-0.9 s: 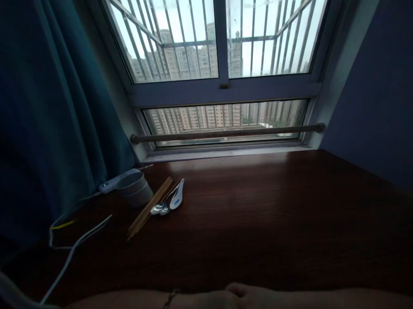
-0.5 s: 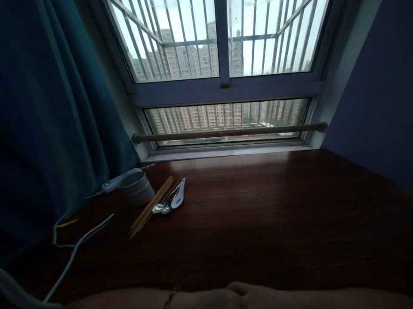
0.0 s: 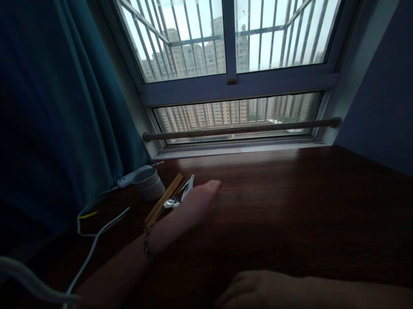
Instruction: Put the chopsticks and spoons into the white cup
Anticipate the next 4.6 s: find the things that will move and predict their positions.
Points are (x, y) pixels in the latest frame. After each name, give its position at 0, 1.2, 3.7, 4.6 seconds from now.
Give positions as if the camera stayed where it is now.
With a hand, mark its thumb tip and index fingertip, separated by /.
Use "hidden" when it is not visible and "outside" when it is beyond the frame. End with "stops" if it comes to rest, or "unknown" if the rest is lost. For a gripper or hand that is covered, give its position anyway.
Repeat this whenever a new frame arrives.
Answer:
white ceramic spoon: (188, 188) (194, 190) (276, 199) (273, 199)
bunch of metal spoons: (176, 198) (177, 199) (240, 199) (264, 205)
left hand: (215, 197)/(218, 191) (185, 188)/(181, 186) (244, 187)/(241, 193) (266, 195)/(261, 199)

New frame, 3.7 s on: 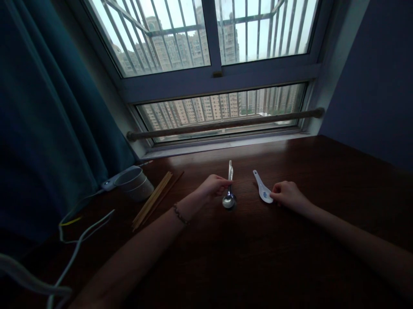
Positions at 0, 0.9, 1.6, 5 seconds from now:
bunch of metal spoons: (229, 193) (255, 197) stops
white cup: (136, 185) (136, 185) (136, 185) (155, 178)
left hand: (232, 181)/(229, 187) (253, 187)/(249, 191) (254, 189)/(248, 193) (150, 165)/(143, 168)
right hand: (272, 194)/(273, 198) (269, 194)/(271, 197) (268, 193)/(271, 197) (263, 191)/(267, 197)

